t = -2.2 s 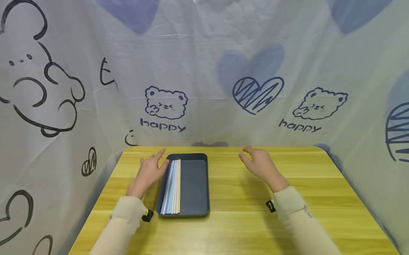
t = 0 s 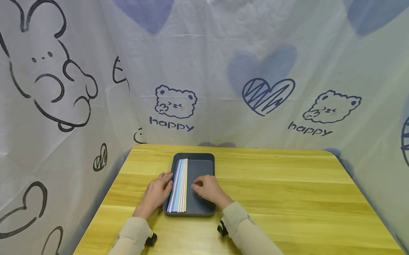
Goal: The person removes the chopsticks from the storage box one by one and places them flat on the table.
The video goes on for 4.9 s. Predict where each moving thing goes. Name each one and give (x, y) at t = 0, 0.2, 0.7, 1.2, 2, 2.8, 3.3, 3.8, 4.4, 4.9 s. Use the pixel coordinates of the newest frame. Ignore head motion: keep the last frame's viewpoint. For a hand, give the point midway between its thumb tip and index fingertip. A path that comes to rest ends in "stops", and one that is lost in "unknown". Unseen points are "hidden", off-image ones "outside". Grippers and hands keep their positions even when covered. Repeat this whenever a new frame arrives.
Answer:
yellow chopstick: (186, 185) (186, 185) (186, 185) (186, 185) (190, 185) (206, 173) (225, 174) (230, 182) stops
right hand: (192, 182) (190, 184) (186, 188) (185, 189) (188, 191) (205, 180) (221, 181) (227, 186) (228, 187) (219, 175)

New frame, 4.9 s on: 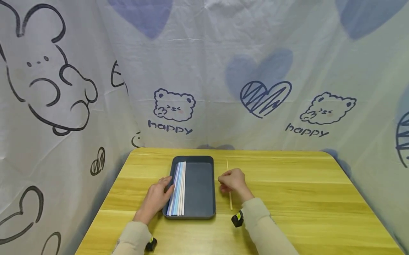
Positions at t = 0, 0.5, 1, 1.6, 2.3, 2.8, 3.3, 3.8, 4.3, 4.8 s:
pale pink chopstick: (184, 188) (184, 188) (184, 188) (184, 188) (184, 188) (185, 188) (187, 188) (190, 184) (202, 176) (220, 174)
right hand: (218, 177) (201, 175) (191, 181) (185, 187) (183, 191) (184, 192) (185, 192) (188, 189) (200, 181) (217, 179)

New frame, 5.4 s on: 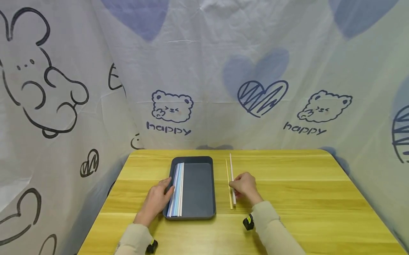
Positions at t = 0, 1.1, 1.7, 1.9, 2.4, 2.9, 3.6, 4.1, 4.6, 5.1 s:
right hand: (229, 182) (233, 185) (228, 181) (222, 180) (207, 179) (195, 183) (183, 192) stops

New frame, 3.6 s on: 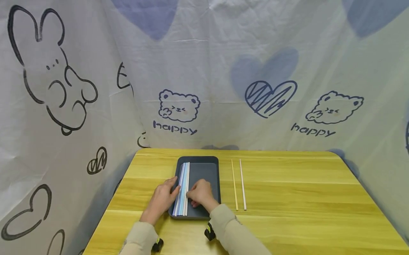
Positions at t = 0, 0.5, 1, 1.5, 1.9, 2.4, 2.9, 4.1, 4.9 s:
pale pink chopstick: (188, 188) (188, 189) (188, 189) (189, 189) (191, 188) (195, 184) (202, 177) (242, 175) (253, 183)
right hand: (189, 192) (188, 194) (188, 194) (190, 193) (189, 193) (192, 189) (200, 181) (238, 179) (248, 185)

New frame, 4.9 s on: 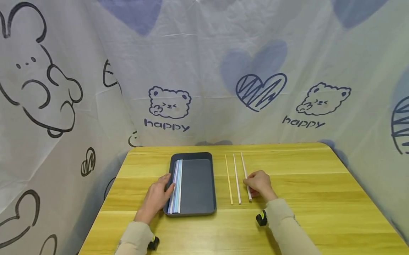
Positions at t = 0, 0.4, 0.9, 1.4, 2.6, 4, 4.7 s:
right hand: (242, 179) (242, 180) (234, 173) (216, 171) (187, 182) (182, 190) (182, 191)

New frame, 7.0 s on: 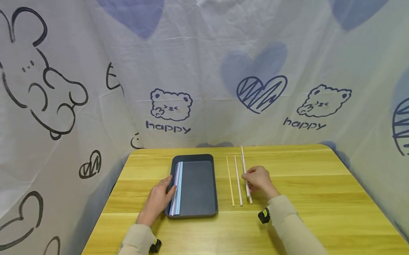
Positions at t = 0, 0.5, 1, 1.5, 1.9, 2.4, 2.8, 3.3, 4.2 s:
pale pink chopstick: (245, 171) (255, 175) (255, 179) stops
right hand: (240, 174) (250, 177) (252, 179) (251, 180) (241, 172) (222, 169) (212, 170) (199, 174) (184, 189)

